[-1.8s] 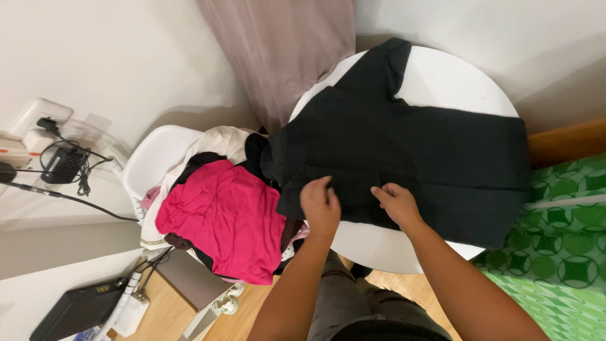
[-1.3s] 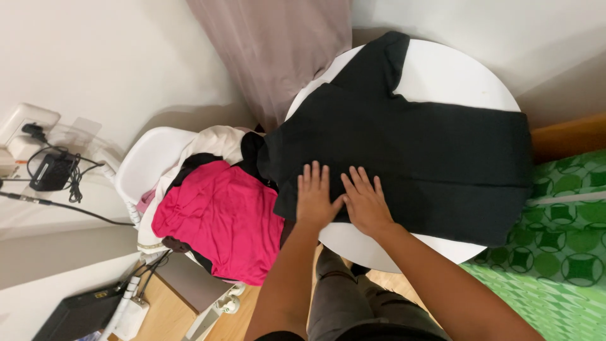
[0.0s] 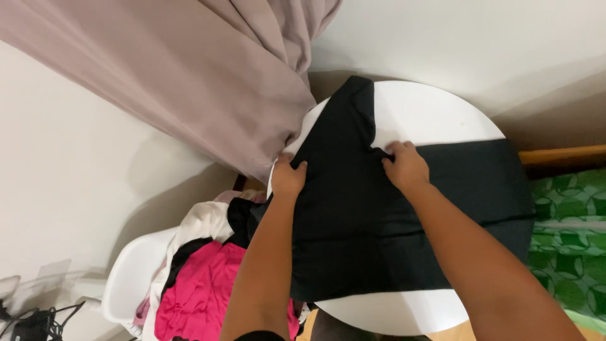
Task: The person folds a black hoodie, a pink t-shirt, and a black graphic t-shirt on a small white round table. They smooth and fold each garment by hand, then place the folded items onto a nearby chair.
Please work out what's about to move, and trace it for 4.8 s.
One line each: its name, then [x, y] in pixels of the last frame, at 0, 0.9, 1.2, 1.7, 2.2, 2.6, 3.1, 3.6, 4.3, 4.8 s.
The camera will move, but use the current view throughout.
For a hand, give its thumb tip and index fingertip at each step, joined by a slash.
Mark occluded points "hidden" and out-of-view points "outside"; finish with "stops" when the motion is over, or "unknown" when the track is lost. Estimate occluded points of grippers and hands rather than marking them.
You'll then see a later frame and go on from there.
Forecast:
black hoodie: [388, 213] [381, 229] [381, 231] [374, 225] [382, 225] [383, 228] [375, 239] [373, 245] [372, 235] [371, 236]
left hand: [303, 161]/[288, 152] [297, 231]/[289, 225] [297, 228]/[285, 228] [262, 188]/[257, 189] [310, 183]/[300, 186] [326, 176]/[320, 171] [316, 241]/[314, 228] [314, 253]/[308, 249] [305, 206]/[293, 191] [325, 226]/[316, 203]
right hand: [385, 160]/[387, 147] [407, 210]/[404, 205] [406, 215]/[404, 209] [362, 211]/[360, 196] [369, 188]/[382, 168] [371, 165]/[372, 158] [377, 223]/[368, 201] [372, 230]/[370, 222] [355, 201]/[362, 184] [360, 223]/[365, 201]

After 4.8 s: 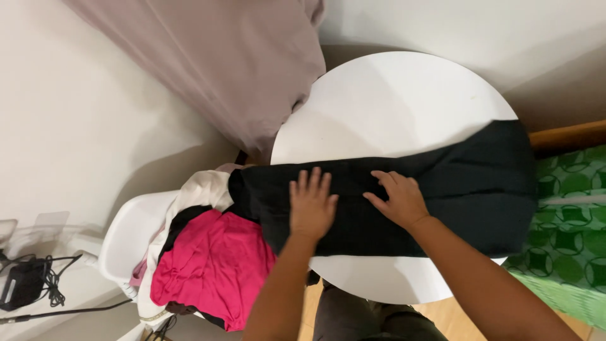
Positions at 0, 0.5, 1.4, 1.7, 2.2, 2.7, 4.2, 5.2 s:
black hoodie: [381, 207] [391, 203] [390, 211] [390, 213] [398, 208] [396, 207] [437, 206] [490, 185]
left hand: [335, 197]/[326, 174] [351, 202]/[345, 180] [354, 208]/[356, 201] [353, 211]/[355, 205] [407, 209]/[404, 193] [420, 221]/[404, 188] [381, 201]/[385, 188] [461, 216]/[434, 175]
right hand: [370, 192]/[376, 172] [443, 159]/[437, 140] [506, 191]/[508, 178] [517, 197]/[518, 188] [457, 200]/[473, 181] [477, 200]/[520, 187] outside unknown

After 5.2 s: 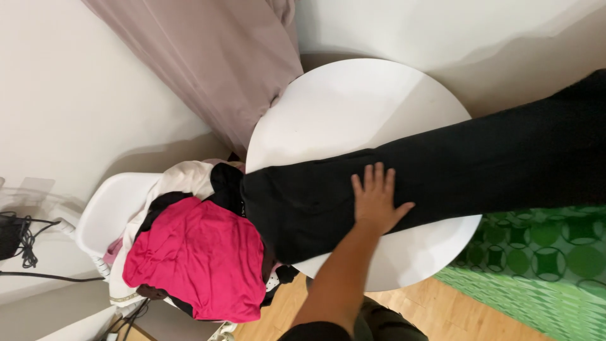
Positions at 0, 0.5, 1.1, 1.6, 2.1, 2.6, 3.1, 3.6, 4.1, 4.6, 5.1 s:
black hoodie: [436, 175] [419, 177] [329, 196] [330, 196] [335, 192] [366, 176] [349, 187] [354, 198] [390, 181] [357, 163] [351, 159]
left hand: [412, 204]/[389, 168] [372, 196]/[372, 189] [280, 184]/[310, 178] [279, 196]/[280, 194] [349, 191]/[325, 174] [403, 193]/[391, 164] [378, 219]/[377, 188] [343, 158]/[310, 148] [420, 168]/[399, 136] [371, 136]/[364, 110] [364, 248]/[360, 214]

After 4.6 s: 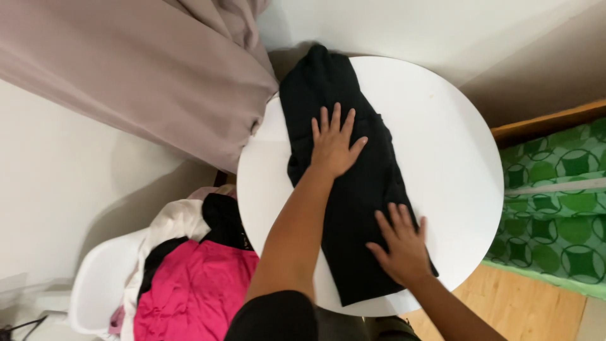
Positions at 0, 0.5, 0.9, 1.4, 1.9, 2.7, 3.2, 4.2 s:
black hoodie: [352, 180] [345, 181] [353, 211] [350, 203] [351, 174] [350, 217] [356, 266] [364, 254]
left hand: [363, 143]/[351, 113] [375, 278]/[365, 241] [365, 312]/[369, 295] [351, 250]/[348, 244] [315, 102]/[315, 97] [318, 103]/[311, 96] [338, 272]/[349, 255] [354, 280]/[356, 256]
right hand: [368, 245]/[379, 212] [410, 254]/[425, 227] [413, 285]/[411, 260] [415, 214]/[414, 202] [368, 88]/[366, 88] [366, 90]/[362, 75] [401, 251]/[395, 247] [380, 270]/[375, 252]

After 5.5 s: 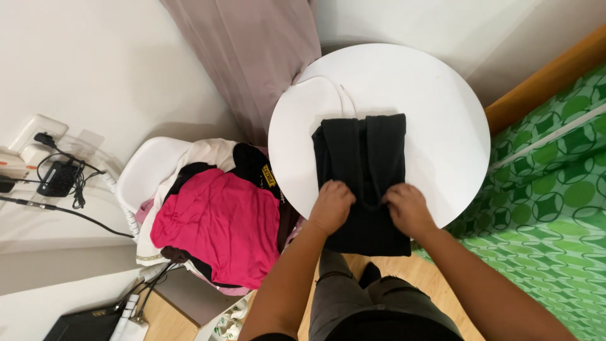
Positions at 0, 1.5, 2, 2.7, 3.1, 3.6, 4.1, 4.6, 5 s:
left hand: [350, 201]/[353, 199] [365, 165]/[359, 143] [378, 262]/[371, 212] [365, 245]/[368, 221] [389, 185]/[387, 188] [334, 143]/[364, 163] [336, 164]/[326, 158] [357, 174]/[356, 155] [370, 193]/[373, 168]
right hand: [395, 203]/[387, 197] [370, 154]/[379, 137] [370, 247]/[379, 207] [378, 246]/[374, 212] [386, 236]/[375, 214] [385, 159]/[392, 158] [361, 165]/[369, 143] [369, 178]/[381, 160] [378, 179]/[384, 163]

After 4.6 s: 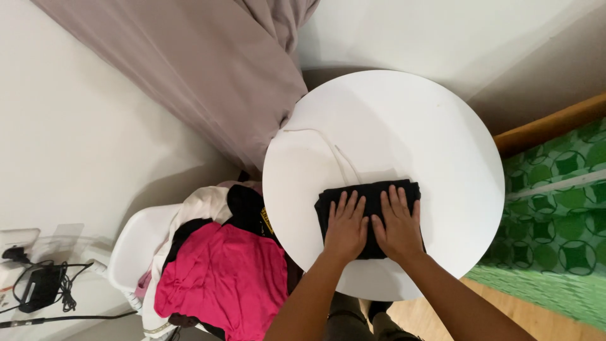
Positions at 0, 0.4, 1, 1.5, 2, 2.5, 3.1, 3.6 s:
black hoodie: [369, 218] [369, 217] [386, 214] [393, 215] [370, 243] [375, 248] [380, 208] [282, 55]
left hand: [360, 215]/[356, 192] [377, 237]/[377, 207] [403, 215]/[388, 175] [325, 216]/[342, 198] [335, 231]/[332, 231] [345, 241]/[341, 232] [312, 231]/[318, 211] [141, 89]/[120, 56]
right hand: [373, 217]/[384, 192] [384, 215]/[388, 194] [410, 246]/[386, 264] [427, 220]/[420, 208] [404, 242]/[406, 229] [409, 246]/[410, 236] [447, 202]/[440, 164] [401, 31]/outside

